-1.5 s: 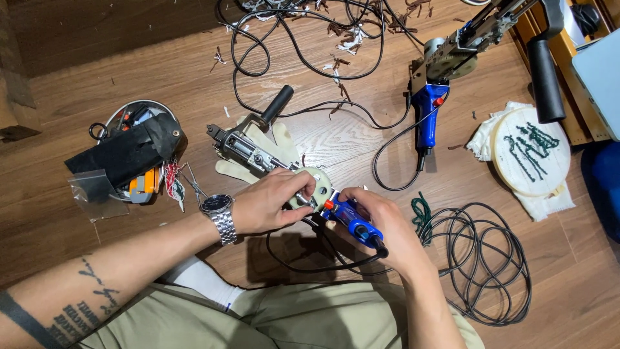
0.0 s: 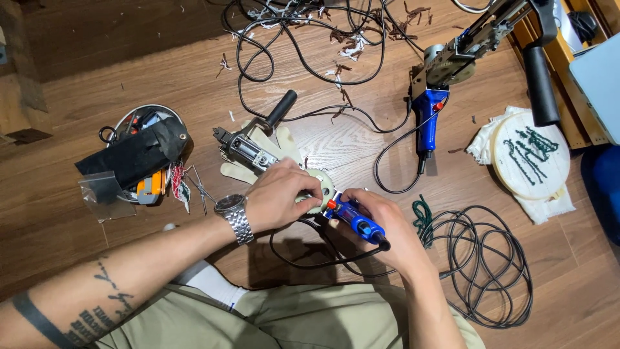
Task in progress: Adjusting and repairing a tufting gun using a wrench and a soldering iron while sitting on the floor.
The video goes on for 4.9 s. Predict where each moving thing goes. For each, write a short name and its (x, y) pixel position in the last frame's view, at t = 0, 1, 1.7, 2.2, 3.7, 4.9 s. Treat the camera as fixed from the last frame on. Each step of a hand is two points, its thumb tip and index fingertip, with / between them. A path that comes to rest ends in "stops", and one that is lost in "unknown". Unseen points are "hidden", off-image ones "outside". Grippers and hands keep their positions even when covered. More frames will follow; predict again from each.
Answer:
left hand: (316, 205)/(313, 205) (323, 205)/(320, 200) (325, 202)/(322, 200) (326, 198)/(318, 195) (318, 196)/(321, 192) (317, 193)/(318, 193)
right hand: (335, 232)/(340, 204) (340, 228)/(344, 200) (339, 220)/(344, 197) (341, 220)/(345, 196) (341, 218)/(346, 198) (346, 211)/(349, 194)

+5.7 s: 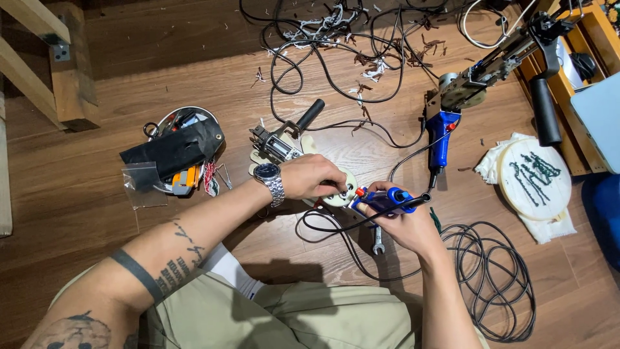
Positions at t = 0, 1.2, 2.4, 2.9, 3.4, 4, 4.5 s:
left hand: (337, 191)/(338, 192) (315, 206)/(315, 207) (311, 219)/(310, 213) (334, 216)/(336, 167) (330, 213)/(337, 172) (327, 213)/(335, 173) (338, 214)/(326, 175)
right hand: (362, 209)/(368, 196) (362, 209)/(367, 195) (360, 212)/(367, 197) (364, 215)/(368, 195) (361, 219)/(365, 196) (363, 221)/(367, 200) (362, 225)/(366, 201)

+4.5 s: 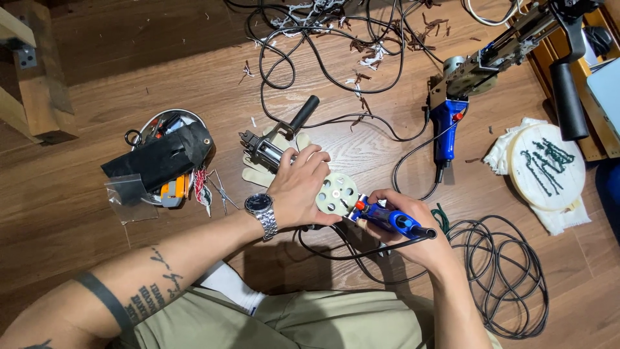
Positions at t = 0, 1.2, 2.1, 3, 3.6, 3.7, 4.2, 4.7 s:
left hand: (339, 218)/(325, 177) (307, 217)/(322, 154) (301, 179)/(290, 175) (304, 175)/(300, 173) (303, 172)/(302, 171) (303, 173)/(303, 171) (336, 202)/(346, 192) (334, 200)/(346, 197)
right hand: (365, 231)/(369, 205) (367, 228)/(370, 204) (364, 227)/(369, 203) (369, 223)/(370, 203) (365, 220)/(369, 199) (364, 221)/(365, 196) stops

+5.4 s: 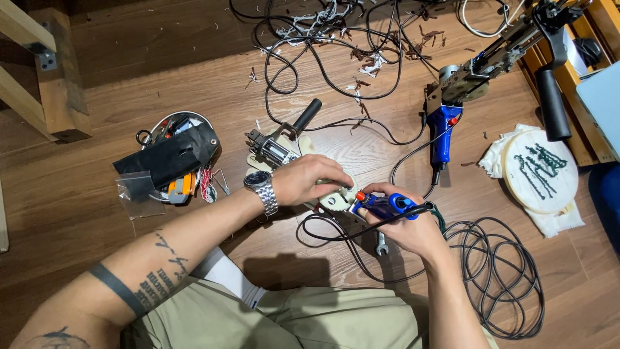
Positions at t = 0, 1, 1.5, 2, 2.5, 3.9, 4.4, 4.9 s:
left hand: (339, 188)/(352, 184) (334, 193)/(348, 191) (333, 195)/(347, 193) (332, 193)/(346, 192) (332, 195)/(344, 196) (352, 191)/(355, 190) stops
right hand: (363, 217)/(363, 193) (365, 216)/(363, 193) (363, 216)/(363, 193) (363, 217)/(363, 193) (365, 211)/(365, 190) (362, 201)/(367, 187) (362, 202)/(367, 188) (361, 206)/(364, 191)

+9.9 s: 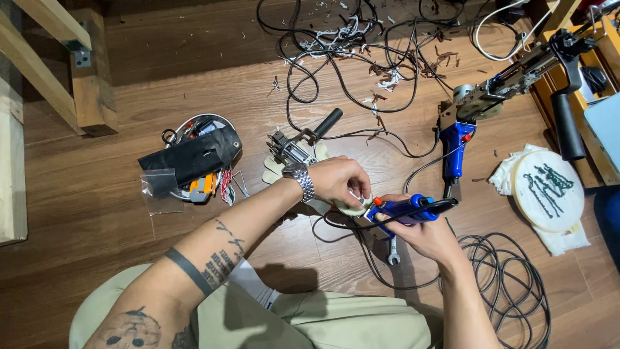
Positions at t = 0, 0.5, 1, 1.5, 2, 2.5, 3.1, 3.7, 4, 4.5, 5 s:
left hand: (361, 210)/(367, 200) (354, 167)/(372, 155) (340, 208)/(347, 203) (341, 208)/(345, 203) (355, 219)/(356, 211) (353, 215)/(356, 213) (357, 215)/(350, 217) (353, 215)/(343, 214) (353, 211)/(350, 213) (356, 208)/(353, 210) (354, 205)/(351, 206)
right hand: (381, 219)/(380, 202) (380, 227)/(376, 204) (374, 236)/(371, 212) (371, 240)/(367, 211) (373, 242)/(369, 213) (375, 245)/(369, 215) (375, 241)/(371, 214) (374, 239)/(370, 213) (375, 240)/(373, 209) (375, 231)/(387, 225) (374, 231)/(378, 210)

